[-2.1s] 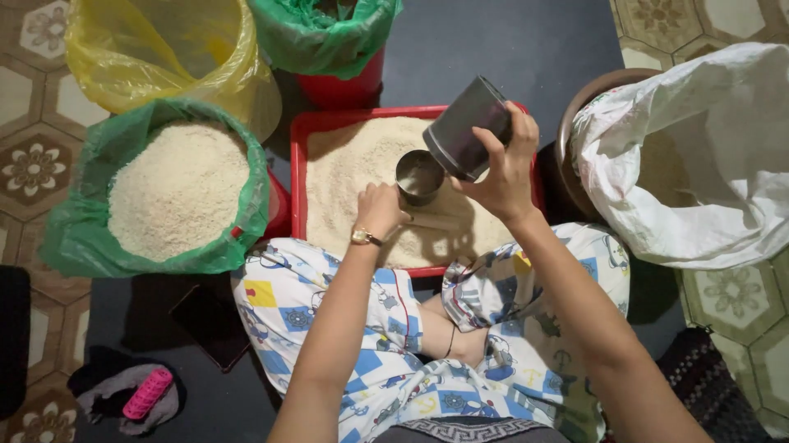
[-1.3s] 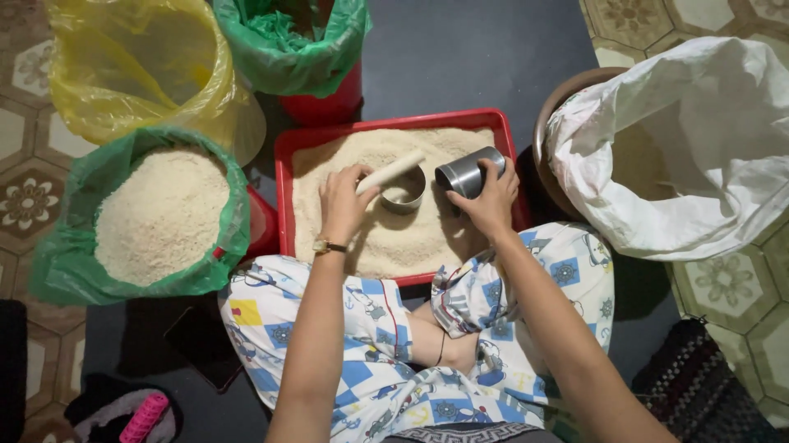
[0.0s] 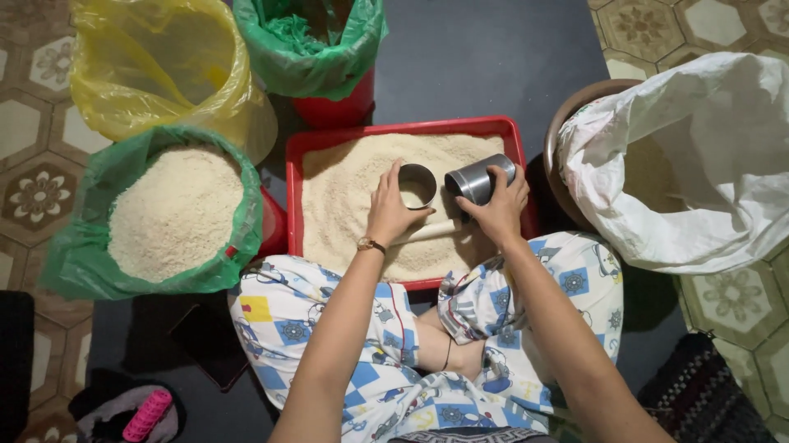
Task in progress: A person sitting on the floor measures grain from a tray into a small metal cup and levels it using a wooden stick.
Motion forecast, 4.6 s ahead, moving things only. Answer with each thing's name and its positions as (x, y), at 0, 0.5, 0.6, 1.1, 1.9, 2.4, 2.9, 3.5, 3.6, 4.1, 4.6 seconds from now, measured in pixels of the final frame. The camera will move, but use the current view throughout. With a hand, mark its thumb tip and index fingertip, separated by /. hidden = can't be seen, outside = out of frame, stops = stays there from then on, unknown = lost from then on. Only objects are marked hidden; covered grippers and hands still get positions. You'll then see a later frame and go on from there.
small metal measuring cup: (414, 187) (398, 169) (387, 168) (255, 154) (165, 190) (307, 142) (357, 173) (403, 190) (402, 190) (385, 170) (409, 184)
large metal scooping can: (480, 181) (480, 182) (481, 182) (481, 181) (481, 182) (477, 181) (479, 168) (472, 176) (469, 177) (466, 175) (478, 160)
left hand: (434, 216)/(398, 160) (424, 183)/(370, 145) (410, 175)/(357, 145) (213, 155)/(217, 136) (130, 227)/(145, 170) (264, 165)/(290, 142) (373, 172)/(366, 171) (420, 194)/(416, 192) (417, 193)/(414, 193) (402, 181)/(399, 182) (430, 199)/(425, 194)
right hand: (455, 200)/(488, 168) (456, 201)/(488, 169) (456, 201)/(489, 168) (456, 199)/(490, 168) (459, 203)/(489, 169) (455, 204)/(485, 164) (458, 201)/(484, 158) (448, 200)/(483, 166) (447, 198)/(483, 166) (466, 180)/(499, 166) (463, 178)/(508, 149)

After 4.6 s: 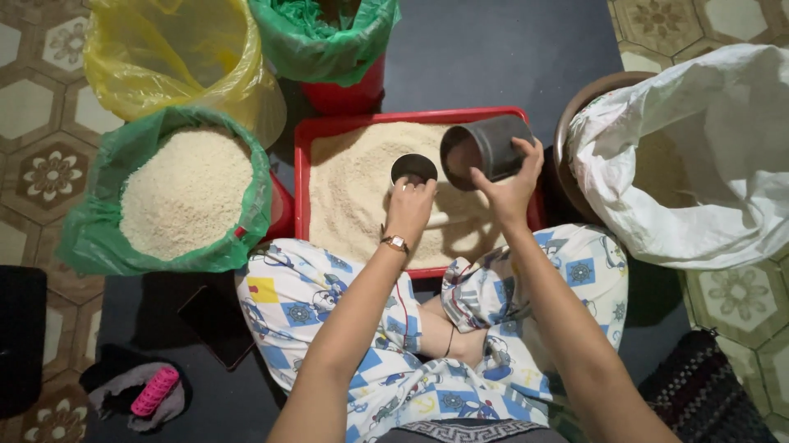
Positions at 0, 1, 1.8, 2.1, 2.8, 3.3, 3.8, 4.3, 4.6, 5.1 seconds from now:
small metal measuring cup: (414, 175) (408, 178) (408, 178) (408, 178) (396, 171) (172, 271) (122, 259) (75, 191) (47, 193) (281, 153)
large metal scooping can: (485, 150) (469, 146) (488, 171) stops
pale wooden leveling stick: (434, 220) (421, 221) (418, 179) (430, 218) (417, 221) stops
left hand: (435, 190)/(430, 185) (417, 227)/(414, 211) (406, 182)/(408, 166) (420, 209)/(419, 176) (424, 186)/(375, 153) (226, 267)/(104, 273) (163, 277)/(65, 228) (105, 235)/(45, 149) (77, 220)/(49, 150) (305, 184)/(276, 144)
right hand: (469, 169)/(515, 139) (458, 183)/(467, 137) (466, 200)/(491, 160) (465, 200)/(491, 162) (464, 202)/(492, 163) (466, 203)/(491, 164) (467, 202)/(490, 164) (466, 202)/(490, 165) (467, 202)/(491, 164) (464, 196)/(494, 157)

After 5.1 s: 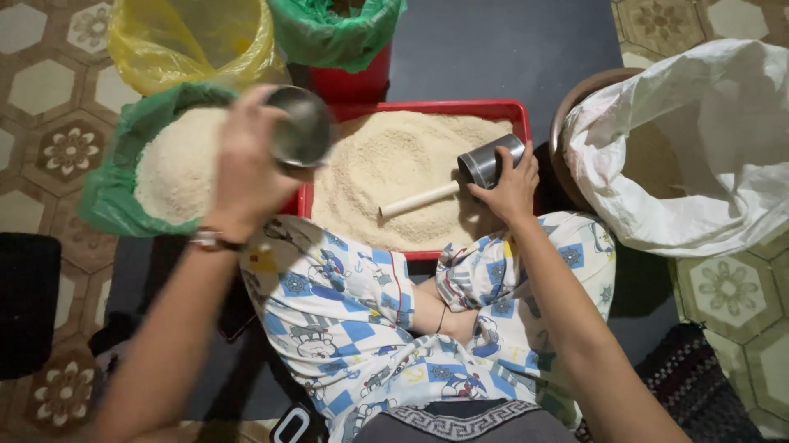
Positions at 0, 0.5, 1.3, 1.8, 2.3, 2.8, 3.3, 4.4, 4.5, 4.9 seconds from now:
small metal measuring cup: (296, 128) (369, 145) (385, 144) (410, 161) (411, 160) (411, 160) (411, 160) (401, 156) (387, 155) (119, 188)
large metal scooping can: (492, 161) (493, 135) (461, 152) (475, 125) (450, 100) (467, 131) (488, 154) stops
pale wooden leveling stick: (419, 201) (419, 201) (419, 201) (419, 201) (419, 201) (422, 202) (416, 143) (417, 204) stops
left hand: (316, 159)/(292, 117) (389, 156)/(381, 155) (401, 153)/(397, 147) (422, 179)/(423, 177) (400, 191)/(403, 182) (416, 213)/(412, 196) (402, 163)/(405, 142) (421, 178)/(383, 132) (409, 178)/(361, 129) (185, 198)/(41, 171)
right hand: (467, 185)/(497, 148) (462, 159)/(497, 127) (458, 156)/(493, 138) (455, 150)/(498, 108) (434, 144)/(451, 93) (458, 171)/(465, 124) (466, 184)/(490, 148) stops

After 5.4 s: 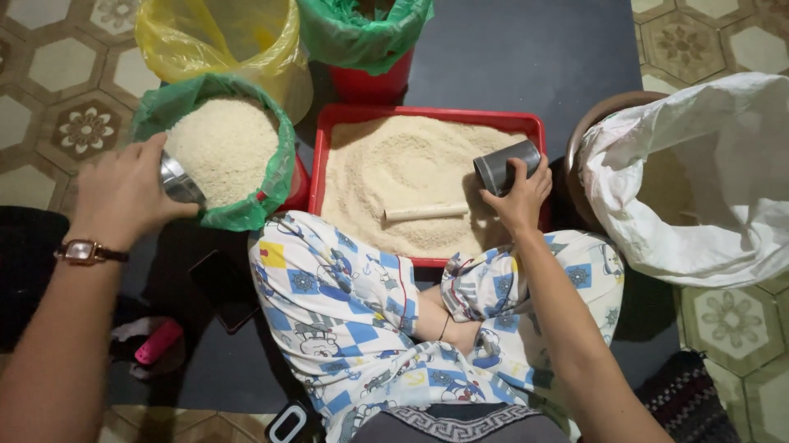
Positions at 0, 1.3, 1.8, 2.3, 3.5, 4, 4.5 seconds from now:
small metal measuring cup: (173, 180) (172, 166) (415, 169) (399, 170) stops
large metal scooping can: (508, 167) (505, 171) (524, 173) stops
red bucket of grain with green liner: (219, 153) (219, 153) (219, 153) (219, 153) (211, 147) (217, 165) (183, 166)
white bucket with yellow liner: (222, 38) (222, 38) (222, 38) (222, 38) (230, 21) (210, 30) (220, 45)
left hand: (192, 212)/(152, 136) (190, 190)/(107, 145) (423, 196)/(395, 147) (299, 190)/(280, 177) (279, 188)/(235, 168) (319, 135)/(313, 134) (289, 144)/(290, 150)
right hand: (483, 194)/(509, 161) (471, 175)/(505, 146) (403, 70)/(428, 37) (402, 79)/(405, 30) (294, 59)/(303, 64) (278, 51)/(311, 10) (287, 83)/(282, 60)

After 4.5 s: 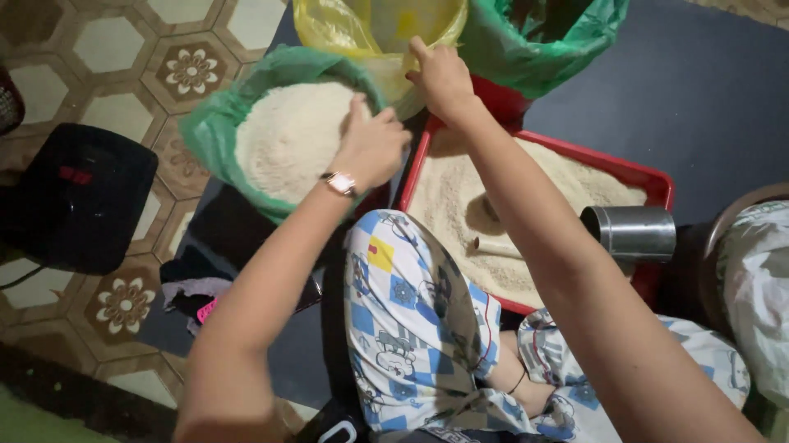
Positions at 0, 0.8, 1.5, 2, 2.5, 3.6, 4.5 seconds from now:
red bucket of grain with green liner: (293, 139) (203, 172) stops
white bucket with yellow liner: (380, 31) (361, 93) (361, 102) (362, 98) (373, 83) (361, 82) (369, 73)
left hand: (400, 143)/(396, 149) (280, 217)/(280, 205) (277, 215)/(259, 205) (300, 102)/(287, 101) (267, 83)/(269, 85) (268, 101)/(268, 99) (276, 63)/(255, 49)
right hand: (413, 77)/(417, 52) (426, 160)/(429, 134) (451, 129)/(441, 115) (432, 162)/(419, 132) (431, 147)/(428, 139) (401, 153)/(413, 157) (425, 108)/(439, 121)

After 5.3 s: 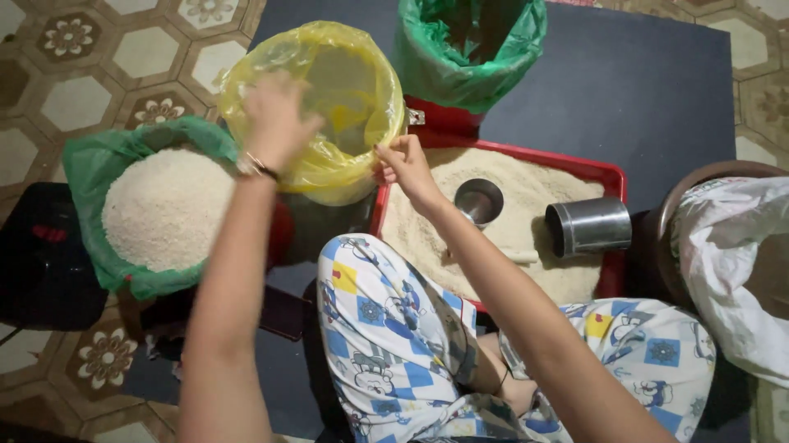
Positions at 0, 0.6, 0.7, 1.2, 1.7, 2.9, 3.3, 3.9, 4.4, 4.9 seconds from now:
small metal measuring cup: (477, 203) (477, 203) (477, 203) (477, 203) (480, 210) (490, 208) (486, 208) (493, 209) (499, 214) (504, 217)
large metal scooping can: (588, 228) (593, 226) (594, 229) (596, 232) (612, 229) (590, 219) (593, 189) (574, 227) (604, 241) (604, 241)
pale wooden leveling stick: (505, 257) (505, 257) (505, 257) (505, 257) (505, 257) (505, 257) (505, 257) (505, 257) (494, 269) (522, 211)
left hand: (312, 122)/(298, 91) (355, 183)/(339, 172) (358, 181)/(342, 169) (366, 163)/(353, 152) (510, 232)/(487, 194) (497, 229)/(501, 228) (476, 246)/(478, 233) (514, 233)/(483, 185) (515, 219)/(481, 178) (500, 207)/(495, 200)
right hand: (384, 147)/(394, 146) (562, 236)/(609, 200) (558, 238)/(608, 201) (553, 244)/(611, 202) (558, 237)/(617, 215) (554, 226)/(616, 209) (530, 216)/(585, 181) (583, 220)/(606, 222) (493, 271)/(497, 254) (527, 224)/(533, 207)

